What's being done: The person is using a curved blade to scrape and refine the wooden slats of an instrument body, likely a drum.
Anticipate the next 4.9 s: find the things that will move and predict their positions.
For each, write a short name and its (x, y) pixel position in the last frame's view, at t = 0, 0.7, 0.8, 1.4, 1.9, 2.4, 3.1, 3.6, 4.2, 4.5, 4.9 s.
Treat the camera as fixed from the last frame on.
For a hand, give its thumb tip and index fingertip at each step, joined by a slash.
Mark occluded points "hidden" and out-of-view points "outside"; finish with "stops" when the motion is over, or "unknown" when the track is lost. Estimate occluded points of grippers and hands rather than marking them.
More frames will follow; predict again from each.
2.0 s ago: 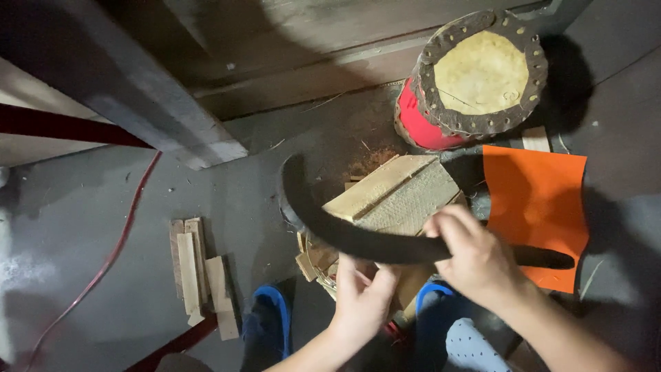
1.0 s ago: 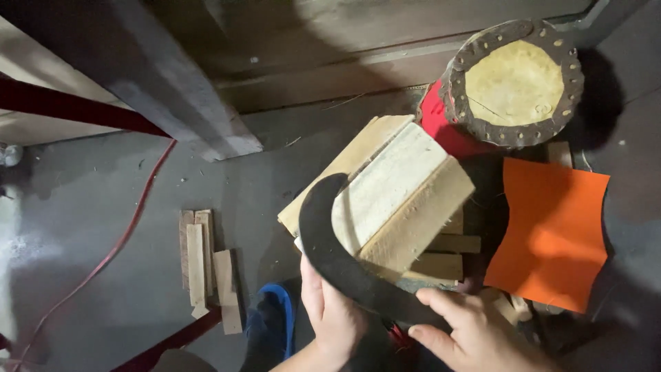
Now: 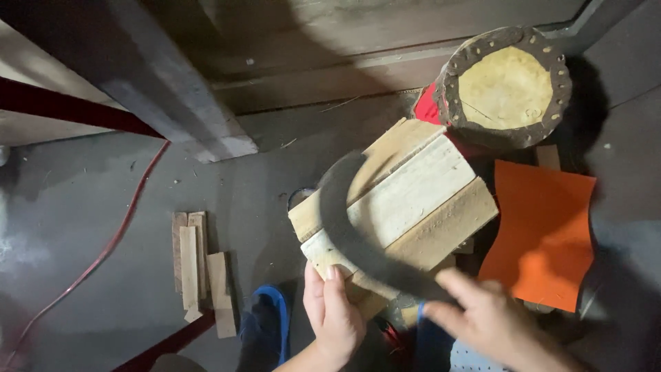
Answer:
curved sickle blade: (398, 275) (431, 249) (473, 221) (461, 227) (417, 256) (471, 222) (473, 220) (426, 252) (484, 218) (538, 208) (532, 208)
wooden slatted drum body: (393, 212) (392, 212) (385, 215) (382, 217) (390, 215) (377, 217) (376, 213) (385, 219) (377, 216) (379, 213) (385, 216)
left hand: (328, 271)/(332, 245) (328, 271)/(323, 238) (326, 276)/(319, 241) (320, 273)/(315, 238) (322, 270)/(317, 236) (316, 271)/(308, 238) (310, 263)/(307, 229) (309, 253)/(310, 222) (309, 254)/(309, 223) (305, 243)/(312, 222) (306, 237)/(312, 218)
right hand: (427, 311)/(439, 288) (455, 289)/(464, 274) (487, 266)/(485, 255) (480, 271)/(482, 256) (451, 301)/(458, 275) (485, 271)/(483, 265) (486, 270)/(485, 267) (452, 296)/(466, 281) (493, 265)/(497, 258) (539, 257)/(536, 252) (534, 257)/(528, 259)

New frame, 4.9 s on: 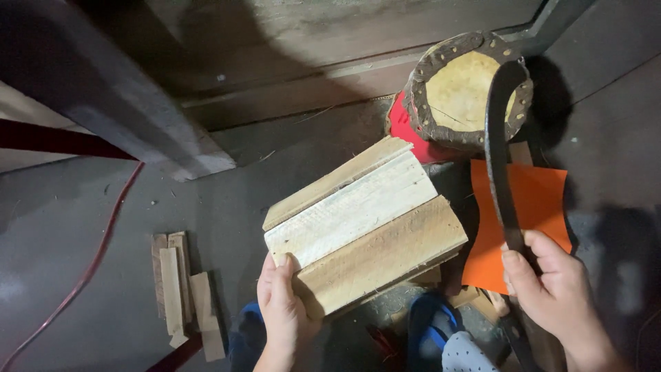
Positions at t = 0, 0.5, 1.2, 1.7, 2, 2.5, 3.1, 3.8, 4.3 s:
curved sickle blade: (504, 207) (496, 214) (451, 213) (581, 212) (533, 197) (565, 206) (551, 210) (575, 187) (362, 308)
wooden slatted drum body: (362, 225) (362, 225) (355, 222) (380, 228) (400, 232) (403, 222) (400, 235) (384, 230) (380, 223)
left hand: (283, 254)/(290, 232) (290, 260)/(298, 232) (299, 278)/(300, 242) (338, 300)/(351, 268) (359, 312)/(377, 273) (311, 254)/(347, 237) (349, 276)/(344, 236) (324, 262)/(330, 235) (323, 268)/(319, 244)
right hand: (509, 254)/(504, 257) (504, 263)/(501, 266) (465, 263)/(465, 257) (510, 233)/(495, 205) (491, 239)/(501, 262) (495, 238)/(498, 276) (484, 244)/(491, 275) (523, 242)/(517, 213) (393, 340)/(417, 316)

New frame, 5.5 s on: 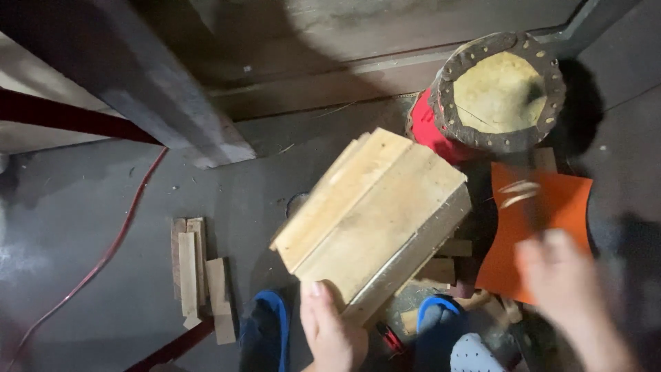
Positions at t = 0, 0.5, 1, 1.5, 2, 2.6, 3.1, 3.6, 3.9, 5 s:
curved sickle blade: (529, 191) (387, 295) (417, 259) (421, 254) (393, 282) (448, 235) (555, 201) (461, 252) (438, 266) hidden
wooden slatted drum body: (374, 222) (386, 217) (384, 221) (386, 226) (381, 216) (380, 218) (375, 220) (307, 207) (320, 212) (395, 242)
left hand: (314, 287)/(335, 307) (327, 271)/(338, 247) (325, 265)/(344, 277) (327, 265)/(337, 291) (320, 264)/(334, 280) (319, 262)/(330, 286) (310, 255)/(318, 280) (243, 241)/(261, 221) (255, 243)/(272, 253) (319, 252)/(338, 232)
right hand: (526, 245)/(533, 256) (409, 320)/(436, 298) (441, 305)/(471, 293) (439, 292)/(470, 282) (416, 317)/(452, 301) (458, 279)/(489, 280) (535, 248)/(527, 258) (456, 273)/(477, 278) (446, 284)/(461, 269) (450, 280)/(456, 273)

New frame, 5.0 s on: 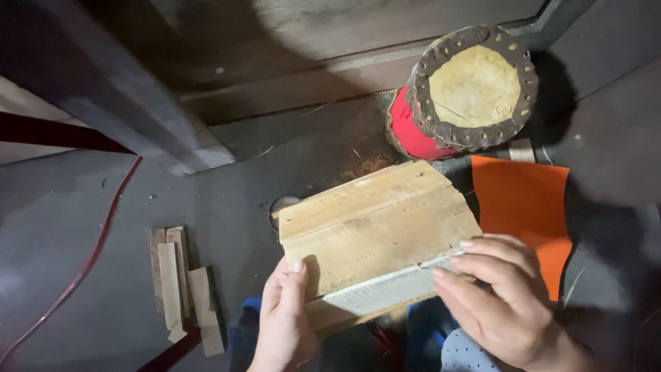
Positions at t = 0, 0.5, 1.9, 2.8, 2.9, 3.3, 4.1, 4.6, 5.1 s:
left hand: (300, 258)/(320, 235) (316, 259)/(336, 239) (328, 272)/(344, 246) (329, 269)/(342, 246) (333, 275)/(344, 251) (338, 277)/(348, 250) (326, 266)/(340, 242) (325, 267)/(341, 251) (330, 268)/(343, 245)
right hand: (434, 278)/(440, 272) (445, 270)/(448, 265) (442, 268)/(445, 269) (450, 270)/(452, 268) (443, 270)/(446, 270) (445, 268)/(449, 274) (467, 258)/(469, 259) (517, 236)/(518, 238) (467, 249)/(462, 243)

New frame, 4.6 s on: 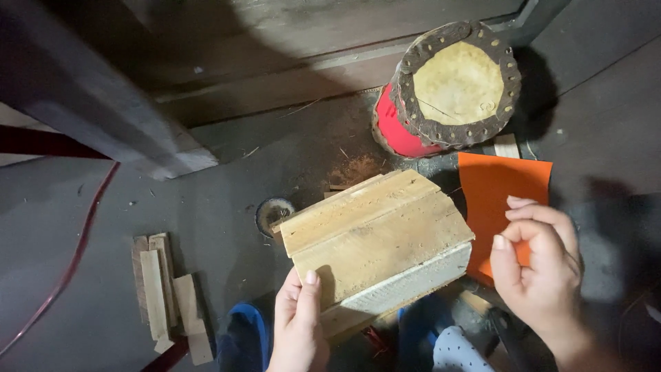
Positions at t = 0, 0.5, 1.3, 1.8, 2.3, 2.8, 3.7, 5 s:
curved sickle blade: (503, 328) (503, 328) (503, 328) (503, 328) (444, 279) (418, 259) (420, 260) (389, 271)
wooden slatted drum body: (377, 250) (376, 251) (374, 251) (372, 251) (373, 249) (279, 220) (288, 223) (344, 229)
left hand: (313, 273)/(329, 256) (319, 274)/(332, 249) (320, 282)/(330, 255) (318, 279)/(330, 253) (318, 279)/(327, 250) (233, 295)/(225, 270) (223, 258)/(232, 255) (296, 278)/(290, 247)
right hand: (505, 235)/(506, 238) (456, 251)/(451, 245) (456, 248)/(452, 245) (476, 248)/(470, 243) (447, 253)/(446, 252) (435, 279)/(444, 255) (442, 281)/(451, 265) (421, 307)/(448, 294)

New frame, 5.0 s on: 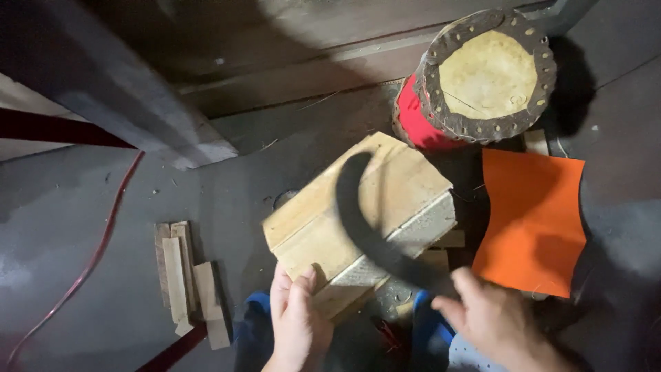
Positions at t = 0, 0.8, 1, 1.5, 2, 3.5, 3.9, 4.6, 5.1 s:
curved sickle blade: (403, 267) (406, 263) (439, 240) (525, 207) (476, 263) (481, 268) (478, 267) (485, 270) (493, 276)
wooden slatted drum body: (359, 222) (365, 226) (358, 222) (353, 215) (343, 211) (370, 220) (366, 218) (362, 207) (381, 217)
left hand: (310, 269)/(305, 239) (314, 274)/(309, 250) (310, 269)/(302, 242) (288, 257)/(292, 229) (267, 252)/(278, 222) (217, 265)/(296, 222) (230, 269)/(304, 228) (327, 286)/(323, 248) (346, 302)/(349, 283)
right hand: (435, 304)/(464, 292) (436, 300)/(473, 286) (464, 284)/(488, 278) (522, 258)/(534, 267) (487, 285)/(506, 273) (482, 283)/(499, 274) (483, 283)/(500, 274) (480, 284)/(501, 275) (519, 236)/(509, 221)

